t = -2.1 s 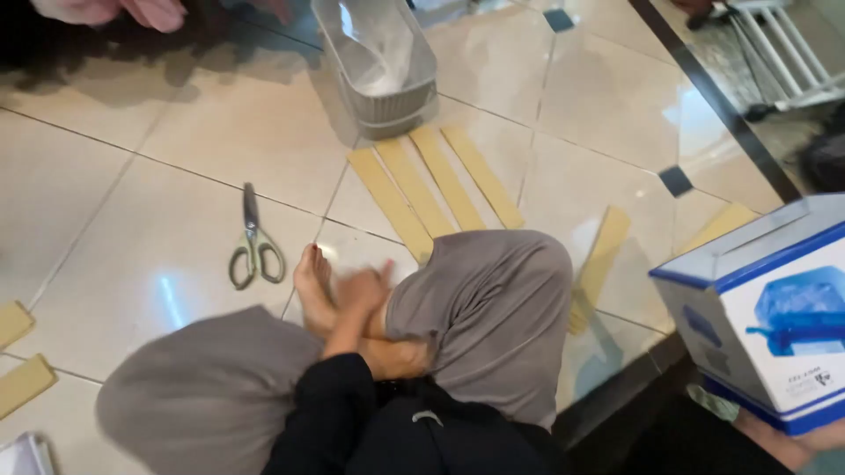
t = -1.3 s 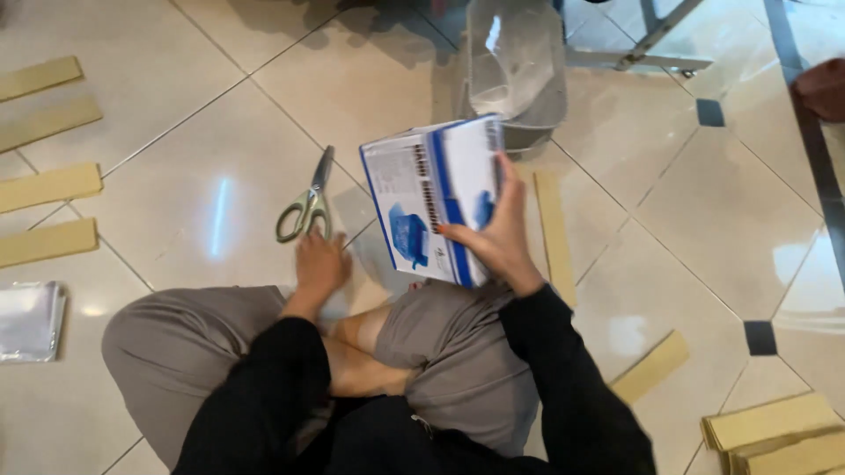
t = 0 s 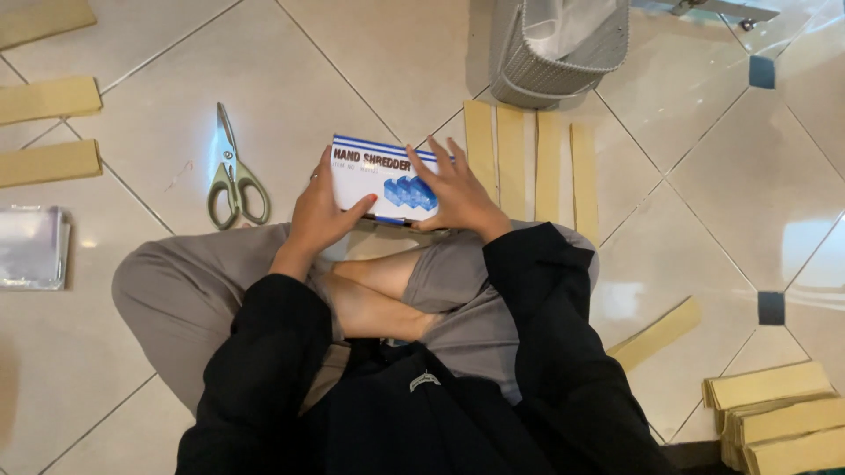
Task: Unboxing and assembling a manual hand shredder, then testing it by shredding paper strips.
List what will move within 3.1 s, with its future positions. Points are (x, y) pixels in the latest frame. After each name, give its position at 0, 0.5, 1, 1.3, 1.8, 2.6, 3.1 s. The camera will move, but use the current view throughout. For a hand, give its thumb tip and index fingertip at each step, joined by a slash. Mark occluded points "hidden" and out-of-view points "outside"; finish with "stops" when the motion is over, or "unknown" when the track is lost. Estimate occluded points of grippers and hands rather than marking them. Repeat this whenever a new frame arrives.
blue and white hand shredder box: (384, 181) (377, 203) (388, 201) (386, 198) (386, 203) (386, 210) (386, 210)
gray perforated plastic basket: (560, 50) (560, 50) outside outside (292, 207) (408, 369) (407, 364)
bundle of clear plastic bags: (568, 26) (568, 26) outside outside (194, 227) (395, 355) (404, 347)
left hand: (376, 191)/(327, 143) (337, 178)/(312, 164) (343, 169)/(323, 160) (338, 170)/(317, 156) outside (387, 429)/(416, 398) (371, 384)/(360, 387)
right hand: (418, 232)/(405, 152) (501, 98)/(515, 96) (572, 59)/(568, 58) (549, 66)/(555, 31) (447, 229)/(440, 150) (545, 394)/(535, 315) (542, 377)/(533, 308)

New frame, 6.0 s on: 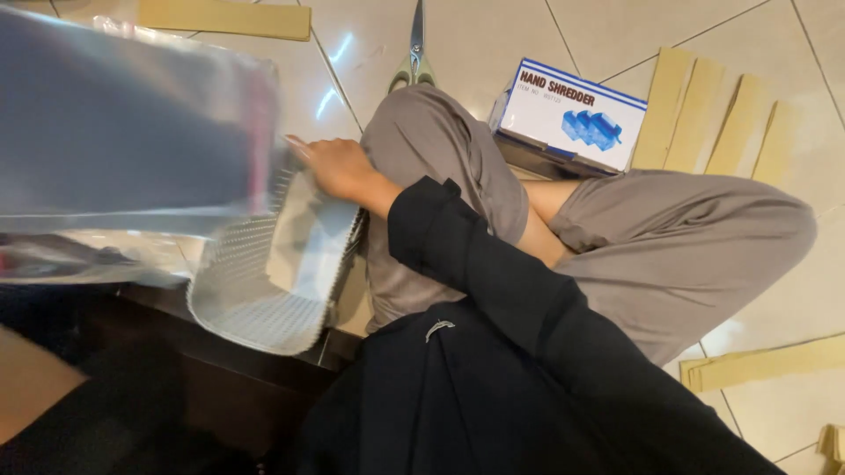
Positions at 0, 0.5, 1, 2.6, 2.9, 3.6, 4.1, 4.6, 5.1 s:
gray perforated plastic basket: (280, 257) (242, 213) stops
bundle of clear plastic bags: hidden (413, 142) (564, 184) (667, 453) (676, 450) (737, 328) (729, 325) (761, 305) (761, 305)
right hand: (318, 168)/(289, 144) (446, 189)/(450, 134) (570, 200)/(590, 160) (648, 457)/(670, 474) (651, 454)/(651, 458) (706, 337)/(732, 334) (695, 338)/(705, 348) (749, 314)/(796, 318) (584, 176)/(588, 161)

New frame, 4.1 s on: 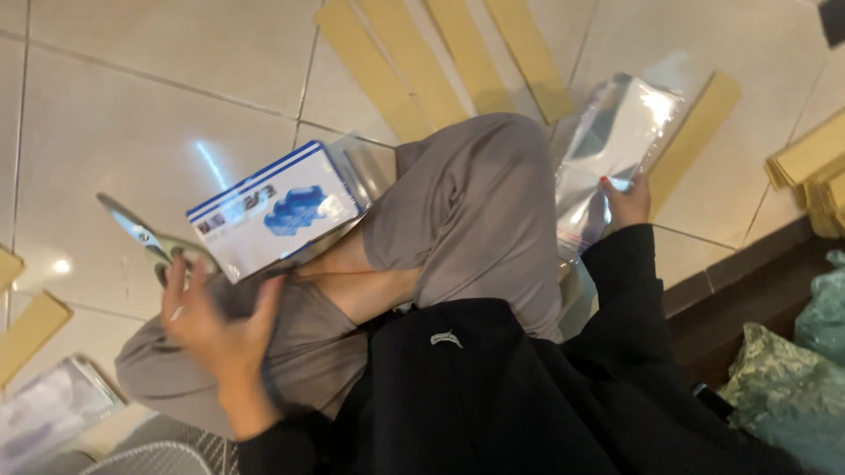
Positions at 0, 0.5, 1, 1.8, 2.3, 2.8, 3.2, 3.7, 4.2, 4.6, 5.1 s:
blue and white hand shredder box: (280, 208) (280, 208) (265, 197) (258, 202) (255, 202) (247, 210) (180, 248) (133, 236) (172, 215) (95, 278) (70, 297)
bundle of clear plastic bags: (610, 158) (591, 160) stops
left hand: (275, 274)/(201, 257) (296, 215)/(257, 161) (300, 240)/(264, 171) (288, 257)/(255, 164) (290, 243)/(255, 164) (293, 251)/(260, 161) (191, 217)/(192, 185) (110, 139)/(116, 151) (173, 157)/(142, 155) (224, 227)/(183, 211) (196, 246)/(183, 244)
right hand: (603, 179)/(620, 177) (608, 147)/(642, 122) (333, 229)/(319, 218) (315, 273)/(319, 213) (330, 257)/(319, 226) (331, 252)/(311, 212) (317, 243)/(307, 219) (285, 183)/(279, 132) (408, 145)/(401, 92) (350, 147)/(328, 137) (365, 173)/(342, 155)

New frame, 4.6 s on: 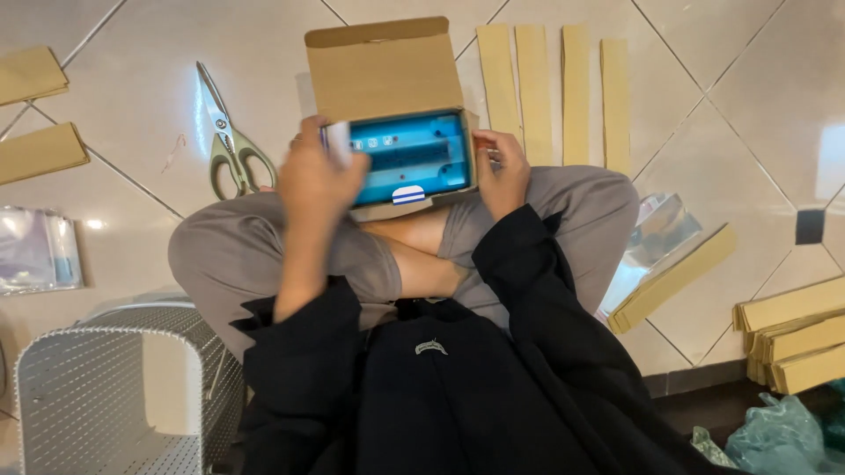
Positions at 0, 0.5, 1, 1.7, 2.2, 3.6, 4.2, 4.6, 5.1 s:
blue and white shredder head: (407, 158) (407, 158) (394, 159) (404, 152) (410, 149) (489, 147) (449, 178) (493, 210) (630, 217)
left hand: (356, 158)/(324, 125) (314, 162)/(309, 154) (370, 195)/(330, 177) (375, 202)/(340, 173) (371, 201)/(345, 170) (394, 211)/(377, 155) (436, 255)/(404, 223) (452, 255)/(467, 249) (428, 194)/(432, 189)
right hand: (484, 147)/(476, 130) (478, 174)/(467, 150) (467, 159)/(462, 147) (473, 155)/(465, 148) (462, 162)/(484, 136) (556, 148)/(536, 139) (523, 175)/(494, 141) (555, 186)/(505, 161) (689, 218)/(666, 176)

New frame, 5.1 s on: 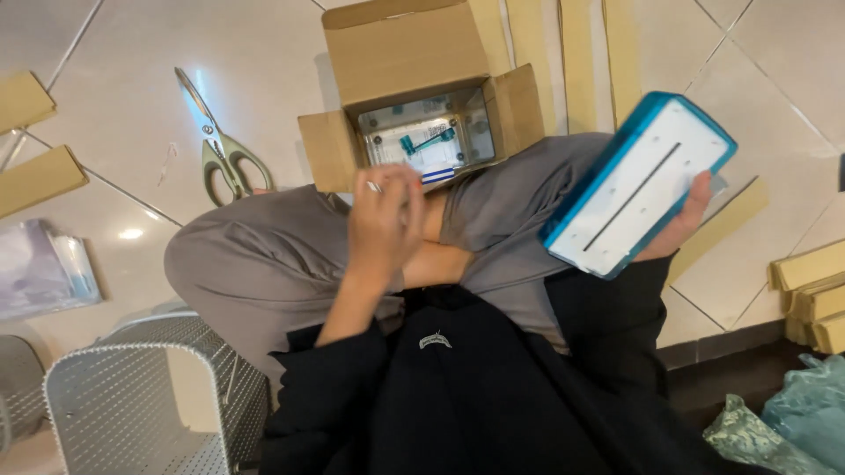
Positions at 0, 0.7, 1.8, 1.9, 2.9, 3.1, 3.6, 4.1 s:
blue and white hand shredder box: (416, 108) (402, 110) (412, 131) (413, 130) (401, 136) (391, 128) (375, 118) (392, 101)
blue and white shredder head: (638, 185) (658, 189) (642, 184) (639, 184) (541, 223) (530, 234) (520, 234) (513, 230)
clear plastic shredder bin: (425, 137) (417, 128) (419, 167) (421, 168) (417, 178) (404, 172) (389, 155) (376, 170)
left hand: (412, 183)/(415, 179) (345, 162)/(345, 139) (338, 148)/(329, 138) (337, 152)/(329, 142) (325, 177)/(322, 176) (315, 169)/(314, 168) (297, 141)/(291, 137) (273, 146)/(273, 154)
right hand: (704, 180)/(676, 135) (706, 174)/(667, 129) (703, 164)/(656, 124) (698, 161)/(637, 127) (565, 186)/(543, 181) (551, 199)/(534, 199) (525, 197)/(509, 211) (528, 184)/(503, 194)

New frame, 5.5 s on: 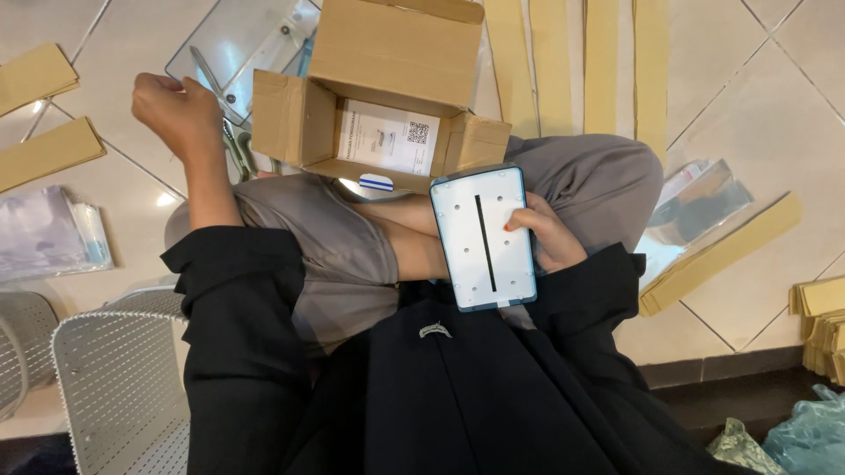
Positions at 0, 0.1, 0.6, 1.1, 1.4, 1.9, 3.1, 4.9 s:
blue and white hand shredder box: (385, 106) (385, 106) (385, 106) (390, 116) (358, 83) (12, 94) (269, 87) (747, 379)
blue and white shredder head: (483, 240) (481, 242) (477, 242) (507, 256) (536, 246) (440, 169) (397, 128) (397, 128)
clear plastic shredder bin: (244, 55) (245, 55) (262, 59) stops
left hand: (178, 86)/(178, 91) (184, 85)/(183, 90) (197, 68)/(151, 75) (329, 148)/(296, 139) (284, 152)/(272, 144) (89, 172)/(60, 139) (138, 188)/(137, 177) (275, 111)/(272, 83)
right hand: (505, 224)/(492, 213) (503, 228)/(494, 217) (505, 234)/(499, 218) (518, 255)/(531, 223) (564, 241)/(542, 184) (468, 141)/(458, 130) (410, 127)/(448, 118) (837, 315)/outside

